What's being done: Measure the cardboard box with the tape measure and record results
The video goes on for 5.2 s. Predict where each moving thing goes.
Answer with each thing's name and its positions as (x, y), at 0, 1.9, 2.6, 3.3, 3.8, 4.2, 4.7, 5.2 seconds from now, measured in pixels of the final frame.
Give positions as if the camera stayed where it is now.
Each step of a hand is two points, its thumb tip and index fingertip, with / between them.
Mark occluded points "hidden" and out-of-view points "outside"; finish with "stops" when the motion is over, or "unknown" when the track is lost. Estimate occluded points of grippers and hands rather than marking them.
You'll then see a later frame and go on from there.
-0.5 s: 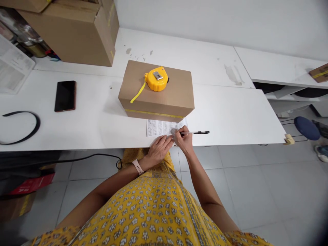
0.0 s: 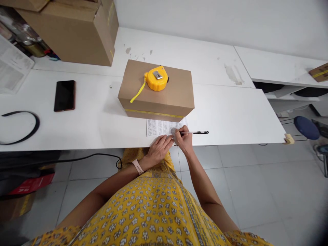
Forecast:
yellow tape measure: (157, 79) (112, 64) (109, 73) (162, 131) (162, 123) (114, 116) (112, 92) (160, 142)
black and clear pen: (194, 133) (208, 140) stops
left hand: (167, 146)/(173, 140) (107, 47)/(113, 54) (102, 59)/(111, 66) (171, 136)/(172, 132) (175, 122)/(174, 122) (123, 120)/(116, 108) (117, 95)/(114, 83) (173, 159)/(168, 135)
right hand: (176, 130)/(180, 135) (202, 74)/(205, 88) (185, 83)/(188, 88) (168, 59)/(171, 67) (167, 64)/(169, 70) (214, 68)/(196, 75) (196, 71)/(195, 74) (196, 70)/(187, 62)

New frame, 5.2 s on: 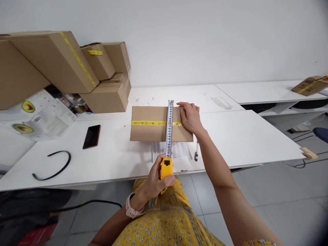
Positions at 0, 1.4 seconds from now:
yellow tape measure: (167, 167) (130, 151)
left hand: (176, 177)/(171, 158) (133, 150)/(129, 142)
right hand: (182, 109)/(176, 105) (182, 120)/(188, 109)

